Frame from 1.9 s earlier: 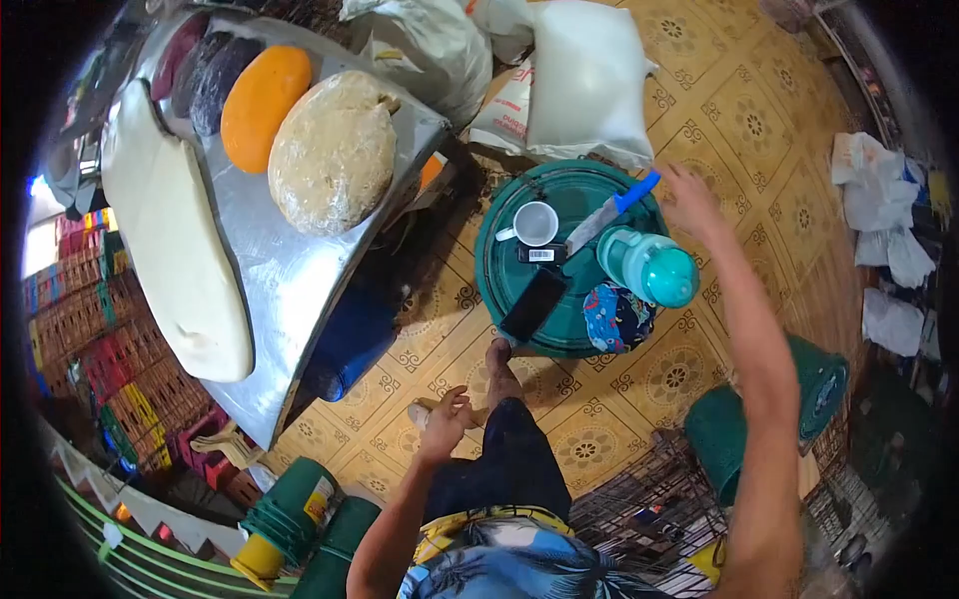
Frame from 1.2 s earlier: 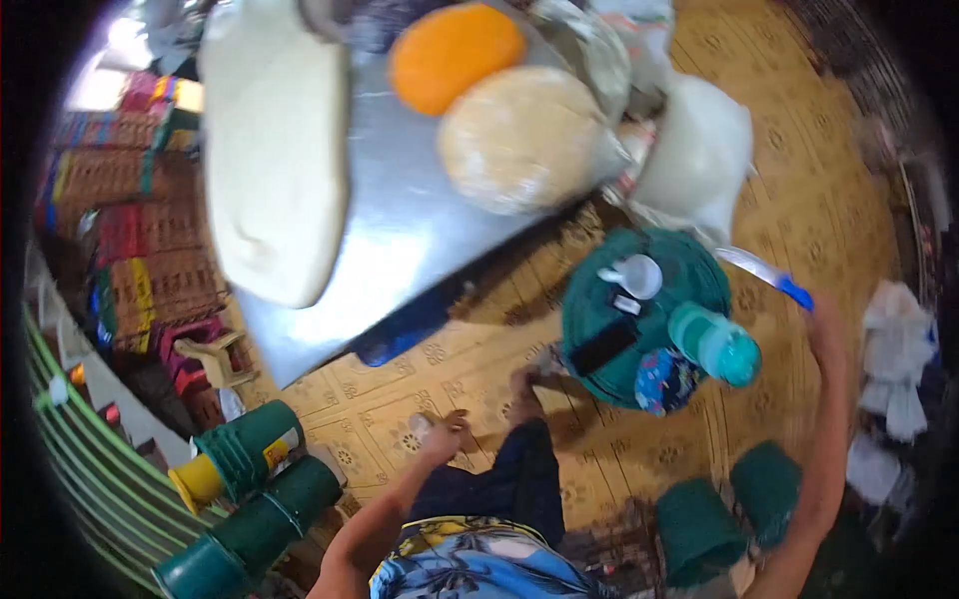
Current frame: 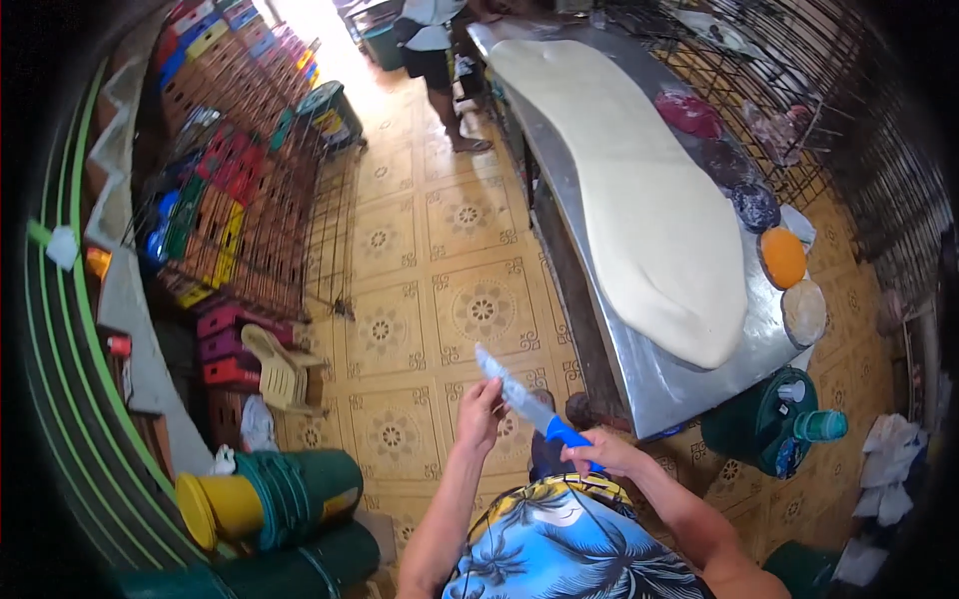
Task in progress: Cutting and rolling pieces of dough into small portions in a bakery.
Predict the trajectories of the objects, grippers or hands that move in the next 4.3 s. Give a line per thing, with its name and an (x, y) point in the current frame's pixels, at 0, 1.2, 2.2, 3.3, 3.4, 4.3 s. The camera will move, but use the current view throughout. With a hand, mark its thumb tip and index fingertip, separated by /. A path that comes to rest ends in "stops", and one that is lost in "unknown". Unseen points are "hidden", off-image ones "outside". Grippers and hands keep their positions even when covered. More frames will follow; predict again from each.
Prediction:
blue-handled knife: (536, 410) (602, 170) (712, 130) stops
small white lump of shortening: hidden hidden hidden (756, 88) (729, 117) hidden
left hand: (499, 378)/(503, 381) (482, 167)/(485, 170) (553, 119)/(554, 107) (560, 123)/(561, 107) (563, 121)/(563, 106) (437, 160)/(437, 167)
right hand: (564, 454)/(563, 458) (584, 190)/(596, 192) (731, 92)/(738, 88) (754, 87)/(762, 88) (728, 114)/(734, 119) (497, 68)/(497, 68)

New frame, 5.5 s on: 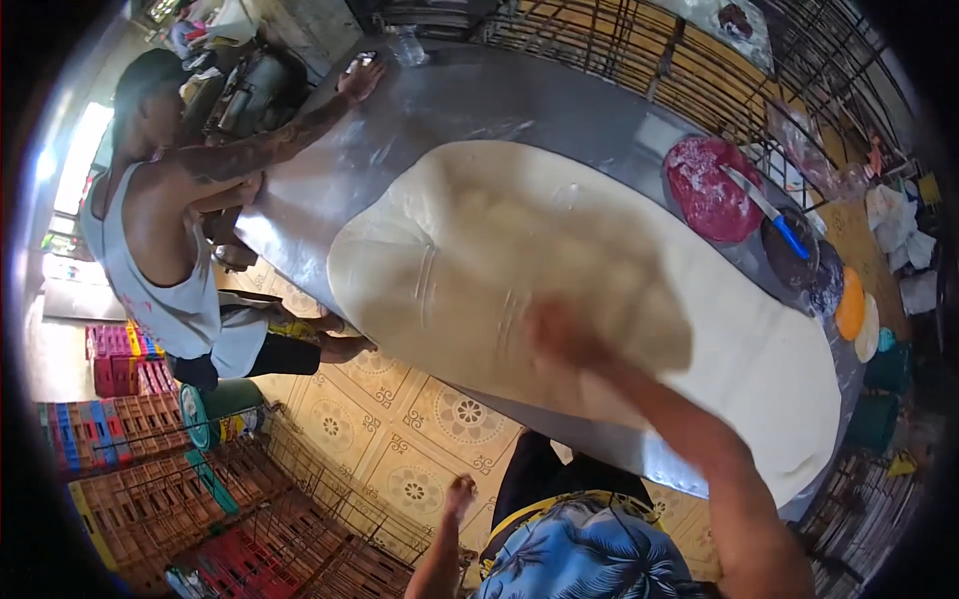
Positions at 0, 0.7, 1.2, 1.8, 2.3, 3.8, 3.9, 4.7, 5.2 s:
small white lump of shortening: hidden (651, 221) (707, 257) hidden hidden hidden hidden hidden hidden
left hand: (467, 477)/(470, 473) (492, 482)/(489, 474) (519, 495)/(518, 486) (539, 482)/(536, 472) (600, 510)/(593, 501) (481, 492)/(482, 489) (479, 491)/(480, 488) (423, 458)/(425, 454) (424, 420)/(424, 412)
right hand: (536, 333)/(528, 322) (642, 237)/(642, 223) (690, 282)/(686, 273) (710, 362)/(712, 350) (755, 396)/(747, 388) (722, 433)/(741, 423) (711, 423)/(731, 411) (364, 298)/(349, 259) (582, 271)/(585, 241)

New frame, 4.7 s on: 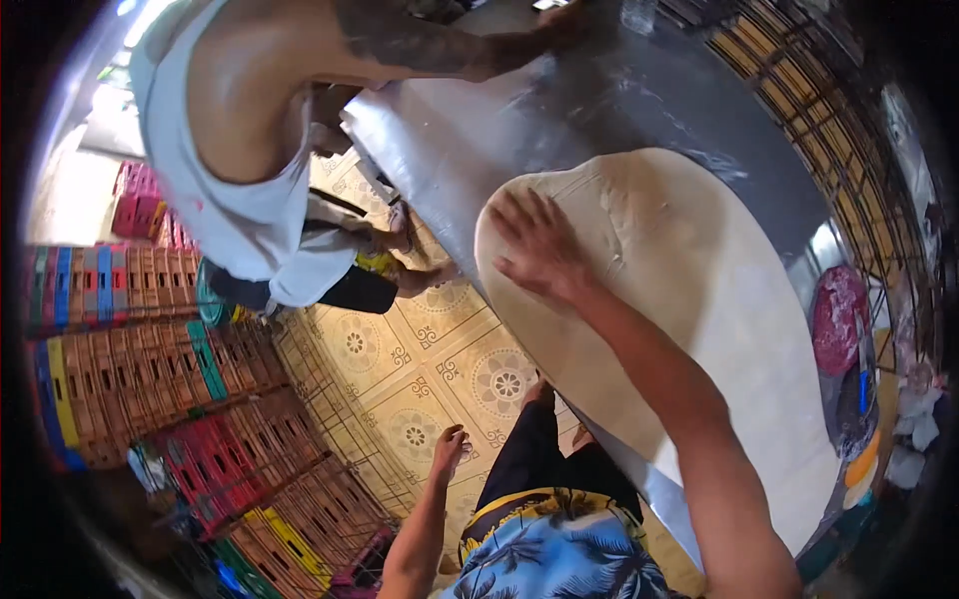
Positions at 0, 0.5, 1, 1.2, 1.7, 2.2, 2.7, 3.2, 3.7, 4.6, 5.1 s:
left hand: (464, 432)/(465, 427) (486, 401)/(486, 390) (480, 409)/(481, 399) (470, 394)/(471, 386) (476, 408)/(475, 400) (560, 465)/(559, 450) (550, 455)/(545, 443) (614, 519)/(610, 506) (619, 518)/(620, 507) (543, 505)/(545, 497) (555, 430)/(555, 412)
right hand: (499, 267)/(497, 214) (714, 336)/(732, 313) (770, 359)/(795, 364) (659, 201)/(699, 178) (616, 350)/(629, 314) (790, 494)/(806, 496) (707, 511)/(724, 491) (799, 485)/(820, 477) (777, 548)/(792, 541) (720, 506)/(748, 485) (679, 425)/(706, 390)

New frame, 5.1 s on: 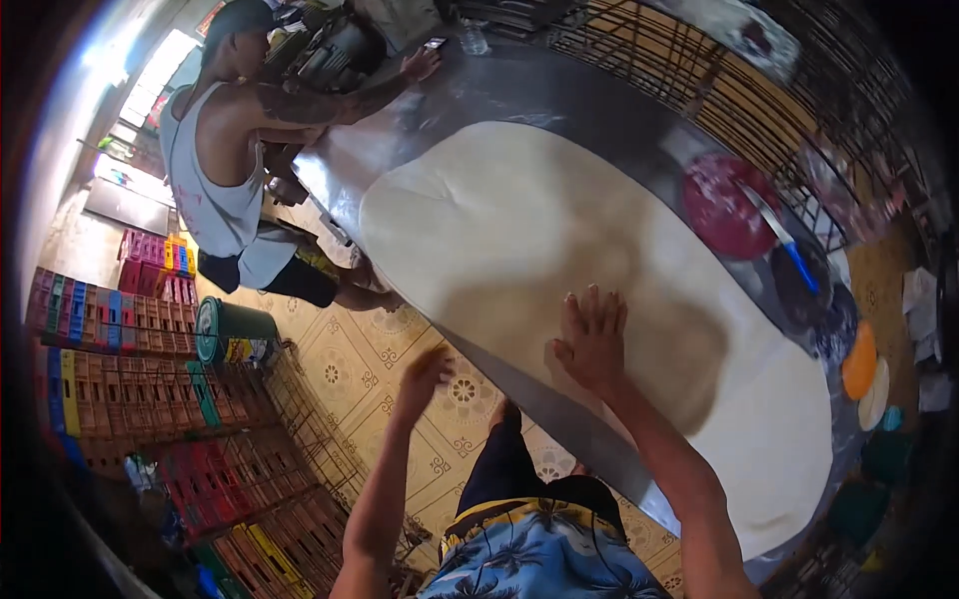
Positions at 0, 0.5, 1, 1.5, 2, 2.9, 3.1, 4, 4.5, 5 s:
blue-handled knife: (779, 235) (779, 235) (779, 235) (779, 235) (779, 235) (779, 235) (779, 235) (768, 235) (763, 255) (743, 190)
large white dough sheet: (607, 292) (607, 292) (620, 328) (658, 370) (684, 383) stops
left hand: (441, 362)/(444, 351) (388, 234)/(364, 209) (379, 222)/(374, 210) (654, 510)/(689, 481) (614, 351)/(625, 311) (603, 319)/(608, 279) (601, 316)/(603, 277) unknown
right hand: (559, 340)/(575, 298) (466, 179)/(463, 144) (450, 164)/(452, 155) (746, 352)/(754, 329) (738, 378)/(765, 359) (598, 410)/(626, 377) (645, 456)/(665, 423) (776, 264)/(778, 237) (763, 271)/(768, 250) (752, 203)/(742, 175)

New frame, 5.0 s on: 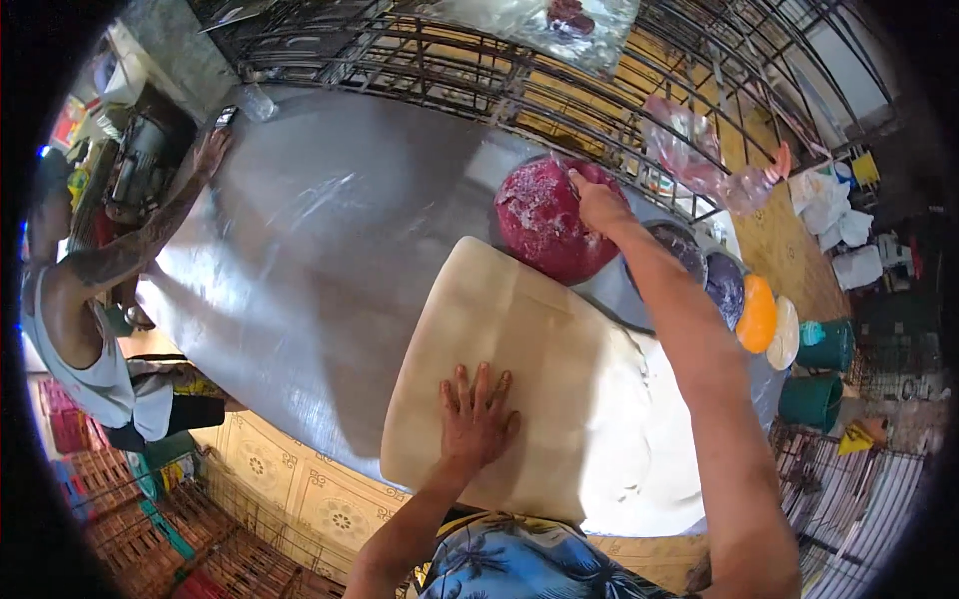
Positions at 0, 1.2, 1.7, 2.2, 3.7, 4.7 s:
blue-handled knife: (578, 190) (623, 269) (645, 313) (685, 291) stops
red dough lump: (551, 219) (551, 219) (551, 219) (548, 222) (311, 276) (266, 322)
left hand: (515, 416)/(504, 375) (514, 410)/(504, 369) (526, 274)/(513, 237) (541, 170)/(520, 172) (391, 317)/(304, 278) (465, 415)/(451, 377)
right hand: (592, 202)/(575, 172) (621, 271)/(598, 233) (649, 337)/(644, 302) (629, 304)/(625, 295) (402, 272)/(388, 229) (672, 321)/(692, 296)

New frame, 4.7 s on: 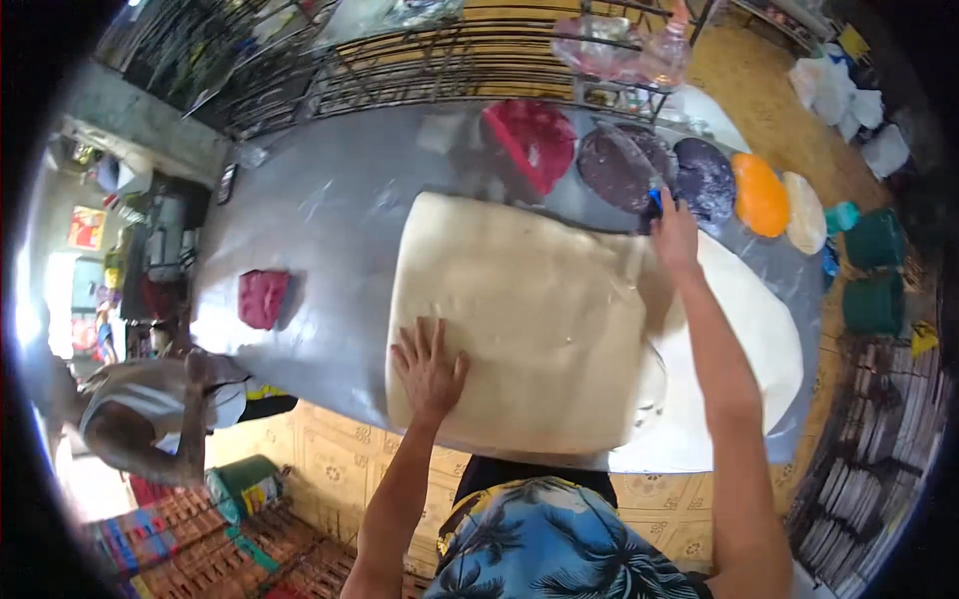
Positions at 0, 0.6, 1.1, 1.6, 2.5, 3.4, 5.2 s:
blue-handled knife: (647, 177) (667, 414) (661, 372) (614, 510) (580, 509) (580, 479) (600, 338)
left hand: (461, 357)/(438, 321) (554, 422)/(565, 379) (614, 430)/(626, 397) (598, 423)/(606, 386) (592, 417)/(598, 381) (580, 409)/(584, 374) (530, 418)/(530, 379)
right hand: (658, 221)/(669, 188) (658, 425)/(661, 426) (658, 386)/(677, 350) (604, 518)/(627, 492) (580, 520)/(601, 494) (581, 479)/(601, 449) (599, 371)/(620, 332)

